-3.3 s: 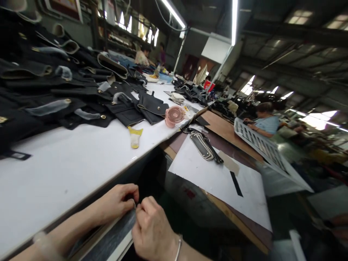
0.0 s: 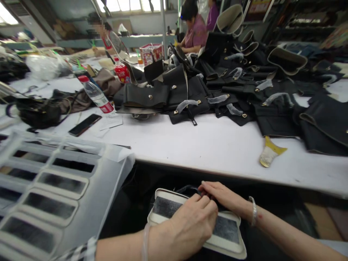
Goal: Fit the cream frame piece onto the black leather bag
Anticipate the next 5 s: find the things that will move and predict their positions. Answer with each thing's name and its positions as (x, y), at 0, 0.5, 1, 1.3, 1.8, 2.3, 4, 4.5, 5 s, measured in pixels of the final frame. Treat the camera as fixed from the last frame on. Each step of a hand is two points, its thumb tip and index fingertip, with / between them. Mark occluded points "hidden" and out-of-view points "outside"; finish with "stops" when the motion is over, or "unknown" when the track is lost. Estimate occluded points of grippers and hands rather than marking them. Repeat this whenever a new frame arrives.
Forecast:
cream-edged frame piece: (196, 223) (192, 223) (186, 219) (185, 218) (183, 217) (180, 219) (191, 219) (191, 219) (188, 215)
black leather bag: (185, 194) (178, 197) (171, 197) (170, 198) (162, 205) (159, 205) (190, 198) stops
left hand: (210, 222)/(212, 213) (165, 186)/(169, 178) (167, 175)/(175, 187) (169, 183)/(173, 190) (172, 194)/(177, 186) (173, 186)/(171, 193) (219, 244)/(211, 242) (215, 236)/(212, 240) (214, 237)/(212, 242)
right hand: (203, 179)/(199, 191) (184, 191)/(184, 207) (185, 195)/(181, 190) (182, 196)/(181, 189) (168, 193)/(167, 188) (160, 195)/(158, 187) unknown

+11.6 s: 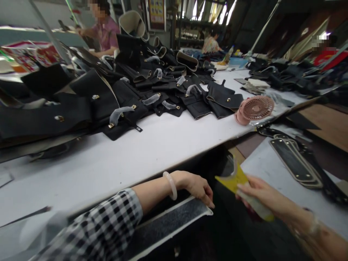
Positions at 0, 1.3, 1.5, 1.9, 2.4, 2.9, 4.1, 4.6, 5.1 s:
cream-edged frame piece: (169, 225) (174, 216) (175, 215) (175, 216) (177, 213) (171, 214) (174, 220) (177, 219) (169, 225)
black leather bag: (182, 243) (187, 232) (187, 230) (187, 231) (188, 228) (183, 228) (187, 235) (192, 229) (180, 240)
yellow notched scraper tool: (243, 188) (217, 229) (216, 229) (215, 230) (208, 228) (199, 217) (213, 208) (193, 184) (202, 187)
left hand: (213, 209)/(208, 208) (211, 212)/(213, 202) (213, 209)/(212, 202) (213, 208)/(210, 202) (213, 208)/(214, 200) (210, 203)/(217, 189) (199, 190)/(201, 191) (197, 191)/(199, 199) (195, 192)/(195, 202)
right hand: (232, 181)/(235, 184) (212, 220)/(210, 229) (212, 222)/(210, 232) (209, 219)/(208, 231) (205, 215)/(203, 230) (197, 204)/(192, 228) (207, 199)/(201, 198) (183, 185)/(186, 198) unknown

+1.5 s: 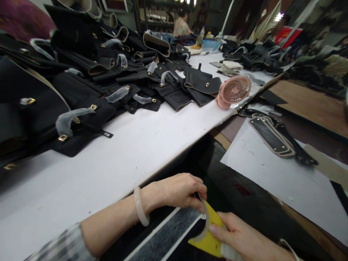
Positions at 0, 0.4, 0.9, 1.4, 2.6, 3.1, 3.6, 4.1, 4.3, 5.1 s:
cream-edged frame piece: (166, 236) (166, 236) (168, 230) (161, 235) (166, 243) (171, 234) (161, 249) (161, 249) (161, 248) (163, 246)
black leather bag: (182, 251) (182, 251) (184, 246) (178, 249) (184, 256) (190, 240) outside outside (177, 260) outside
yellow notched scraper tool: (215, 231) (214, 233) (207, 234) (195, 224) (208, 206) (184, 184) (194, 186) (206, 188) (202, 188) (205, 194)
left hand: (208, 214)/(206, 204) (208, 213)/(204, 205) (208, 212)/(208, 200) (204, 208)/(209, 186) (190, 197)/(193, 193) (187, 197)/(191, 204) (186, 199)/(188, 208) (185, 201)/(178, 171) (184, 199)/(181, 171) (187, 197)/(186, 199)
right hand: (209, 225)/(209, 236) (206, 224)/(207, 235) (200, 222)/(201, 236) (191, 212)/(189, 238) (201, 201)/(194, 197) (174, 188)/(179, 202) unknown

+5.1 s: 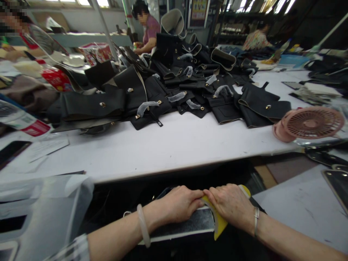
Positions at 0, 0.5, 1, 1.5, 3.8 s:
cream-edged frame piece: (171, 225) (167, 227) (171, 221) (170, 222) (161, 225)
black leather bag: (177, 247) outside (170, 257) (171, 256) (150, 257)
yellow notched scraper tool: (222, 212) (218, 223) (220, 235) (226, 215) (183, 198)
left hand: (204, 202)/(202, 205) (204, 198)/(204, 206) (203, 202)/(208, 200) (207, 204)/(207, 203) (118, 222)/(134, 208)
right hand: (205, 191)/(213, 201) (206, 198)/(212, 208) (216, 211)/(218, 225) (216, 200)/(213, 192) (170, 188)/(176, 186)

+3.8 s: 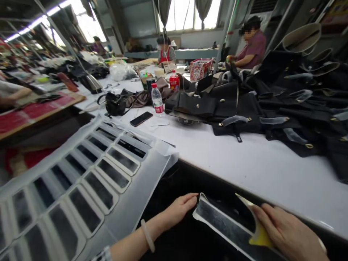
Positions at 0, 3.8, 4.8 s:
cream-edged frame piece: (231, 231) hidden (222, 227)
black leather bag: (215, 245) hidden (209, 241)
yellow notched scraper tool: (261, 228) (203, 188) (210, 196)
right hand: (249, 207)/(249, 210) (186, 186)/(196, 190) (190, 188)/(201, 197)

